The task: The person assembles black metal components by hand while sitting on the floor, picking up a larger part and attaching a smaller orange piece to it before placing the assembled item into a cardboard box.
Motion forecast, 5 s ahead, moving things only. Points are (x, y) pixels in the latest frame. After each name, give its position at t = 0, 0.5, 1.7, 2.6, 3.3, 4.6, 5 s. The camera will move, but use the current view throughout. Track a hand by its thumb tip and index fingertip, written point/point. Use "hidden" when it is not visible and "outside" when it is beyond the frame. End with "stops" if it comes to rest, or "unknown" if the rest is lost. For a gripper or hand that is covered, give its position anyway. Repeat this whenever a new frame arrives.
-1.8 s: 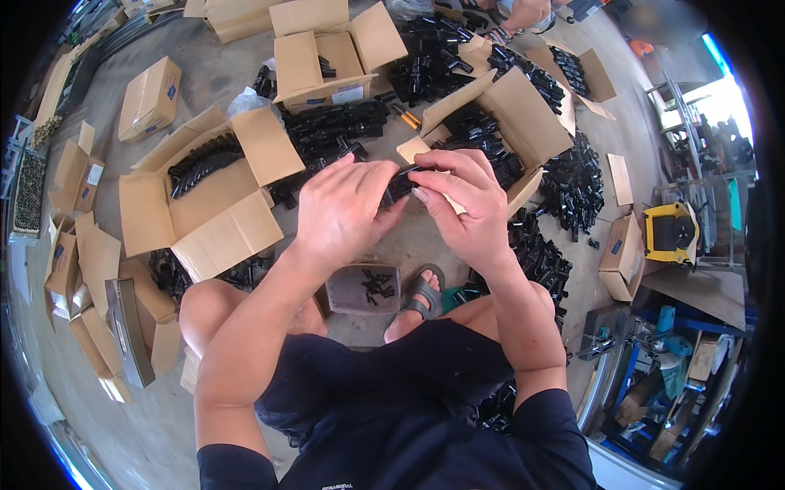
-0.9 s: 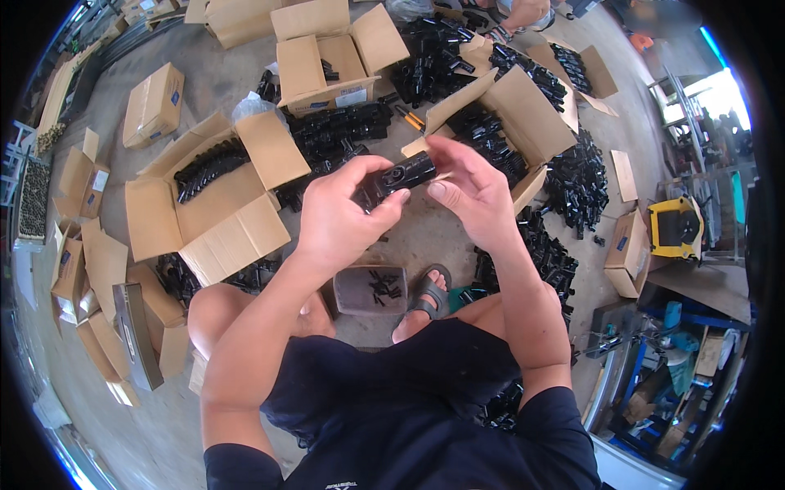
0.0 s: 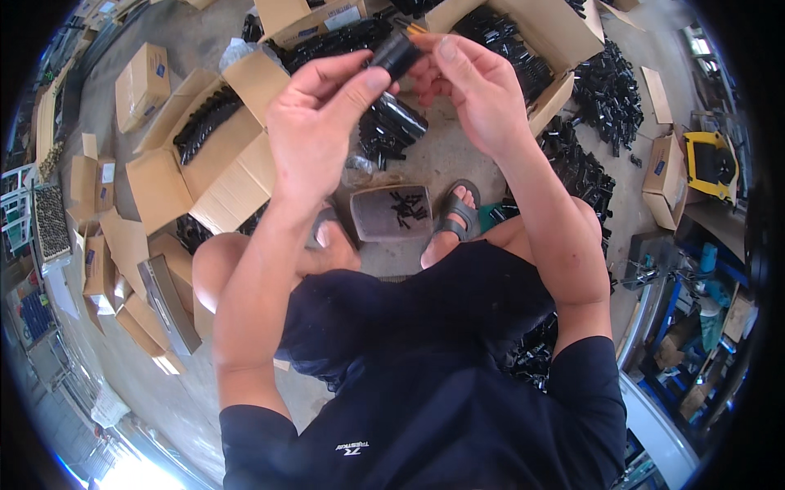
black metal pipe joint: (392, 80) (286, 67) (302, 52) (379, 54) (387, 59) (394, 56) (399, 56)
left hand: (374, 78)/(370, 57) (240, 53)/(257, 43) (262, 52)/(276, 49) (357, 45)/(354, 41) (377, 50)/(366, 41) (388, 51)/(378, 48) (394, 50)/(383, 47)
right hand: (425, 58)/(407, 54) (366, 169)/(368, 169) (346, 127)/(349, 123) (388, 50)/(387, 49) (397, 58)/(392, 56) (410, 59)/(404, 64) (417, 54)/(408, 61)

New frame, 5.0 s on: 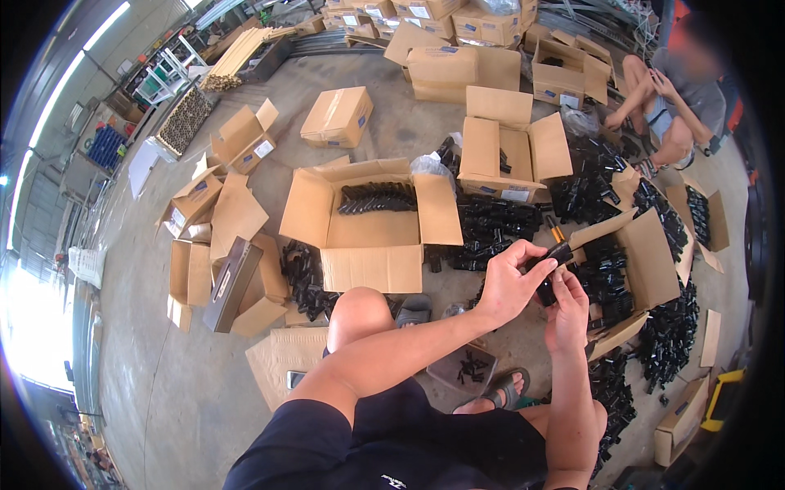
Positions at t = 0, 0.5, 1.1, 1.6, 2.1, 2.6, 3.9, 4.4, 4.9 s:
black metal pipe joint: (551, 267) (554, 268) (555, 269) (557, 269) (557, 269) (561, 266) (566, 287) (556, 282) (517, 255)
left hand: (552, 264)/(546, 257) (553, 265)/(547, 256) (554, 264)/(550, 257) (558, 266)/(552, 262) (558, 265)/(553, 261) (560, 259)/(554, 257) (550, 297)/(561, 273) (549, 296)/(556, 271) (520, 266)/(520, 245)
right hand: (561, 271)/(552, 272) (566, 272)/(557, 271) (565, 273)/(557, 272) (570, 274)/(562, 270) (571, 275)/(563, 273) (572, 277)/(565, 267) (566, 292)/(574, 277) (563, 286)/(565, 268) (543, 275)/(531, 261)

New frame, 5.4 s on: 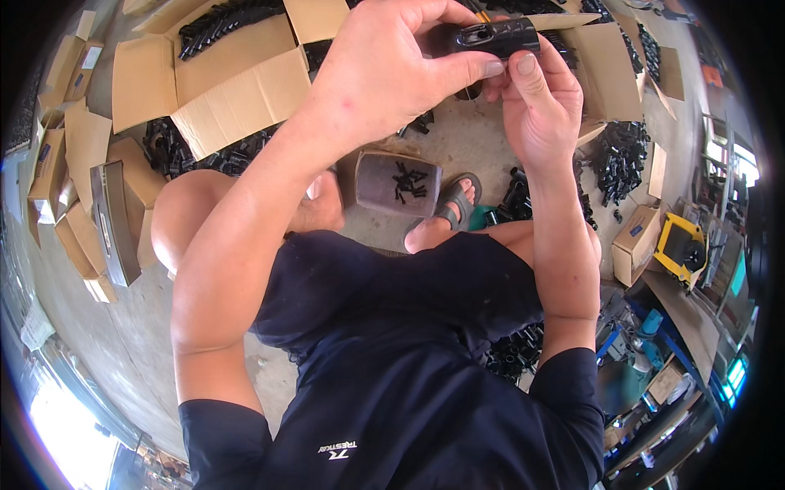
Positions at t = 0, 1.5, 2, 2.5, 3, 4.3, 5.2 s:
black metal pipe joint: (485, 43) (491, 54) (494, 70) (499, 73) (492, 75) (510, 75) (500, 38)
small black bolt: hidden hidden (542, 73) (519, 79) hidden hidden hidden
left hand: (494, 63)/(488, 35) (479, 71)/(481, 30) (480, 86)/(487, 47) (478, 90)/(491, 56) (471, 95)/(486, 60) (505, 74)/(502, 38) (478, 27)/(477, 10)
right hand: (528, 56)/(504, 27) (412, 167)/(407, 164) (550, 76)/(541, 67) (532, 95)/(529, 79) (509, 95)/(513, 80) (519, 78)/(509, 44) (525, 45)/(502, 34)

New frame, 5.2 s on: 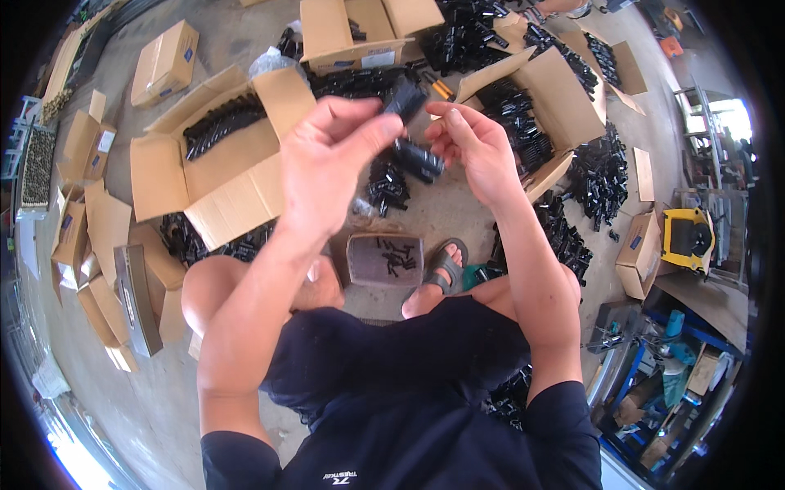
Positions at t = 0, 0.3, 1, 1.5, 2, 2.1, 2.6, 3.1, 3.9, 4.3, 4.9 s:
black metal pipe joint: (406, 126) (354, 91) (306, 73) (365, 77) (392, 71) (392, 65) (436, 96) (452, 116) (453, 123) stops
small metal nut: hidden hidden hidden (360, 203) (398, 177) (409, 170) (498, 114) (476, 114) (459, 119) (451, 125) hidden
left hand: (386, 124)/(384, 109) (313, 78)/(314, 67) (278, 71)/(276, 70) (326, 67)/(332, 70) (362, 67)/(361, 67) (361, 63)/(363, 63) (406, 87)/(409, 80) (436, 109)/(431, 100) (440, 118)/(433, 109) stops
right hand: (444, 116)/(429, 111) (381, 204)/(383, 207) (356, 219)/(359, 216) (365, 213)/(369, 207) (384, 182)/(382, 172) (385, 177)/(382, 166) (506, 126)/(502, 109) (483, 117)/(478, 107) (463, 121)/(458, 124) (458, 125)/(451, 127) (459, 129)/(456, 130)

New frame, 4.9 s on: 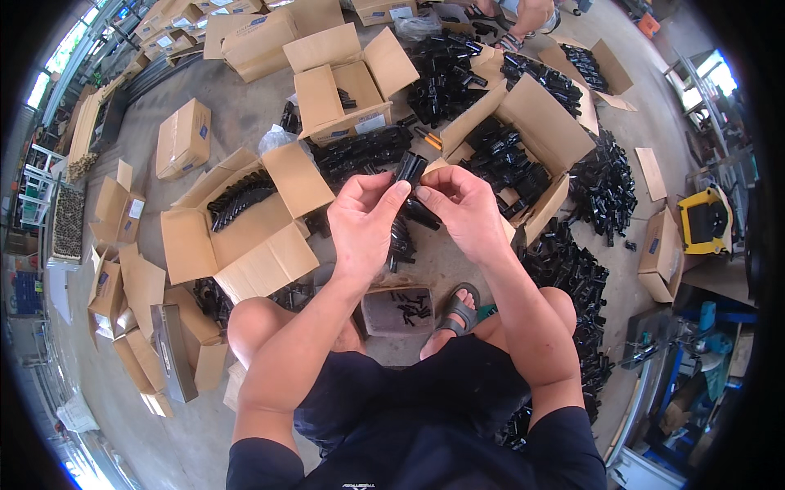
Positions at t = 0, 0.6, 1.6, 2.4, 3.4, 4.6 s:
black metal pipe joint: (412, 185) (416, 185) (419, 187) (422, 187) stops
right hand: (423, 189)/(423, 189) (428, 190)/(430, 192) (426, 190)/(424, 184) (428, 193)/(428, 188) (438, 183)/(436, 185) (434, 186)/(431, 191)

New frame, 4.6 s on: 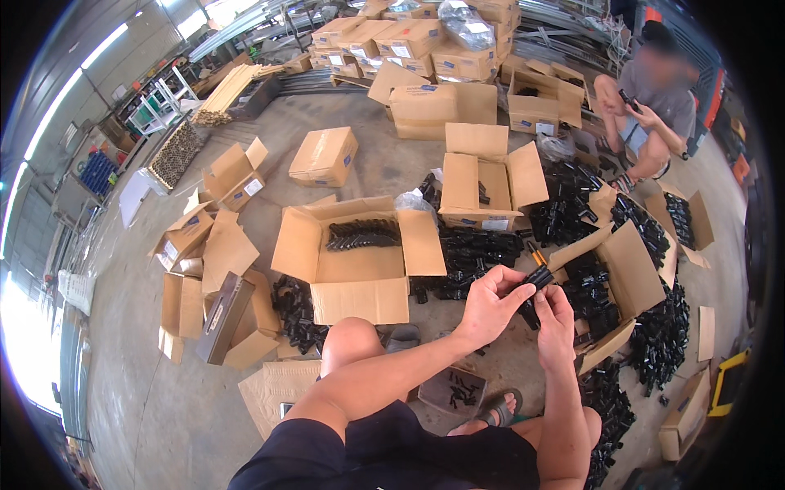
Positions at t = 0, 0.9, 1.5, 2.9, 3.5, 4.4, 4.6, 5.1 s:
right hand: (539, 293)/(535, 295) (529, 296)/(526, 296) (527, 297)/(524, 300) (527, 298)/(523, 300) (520, 302)/(526, 290) (528, 298)/(526, 300) (524, 298)/(523, 301) (517, 302)/(522, 294)

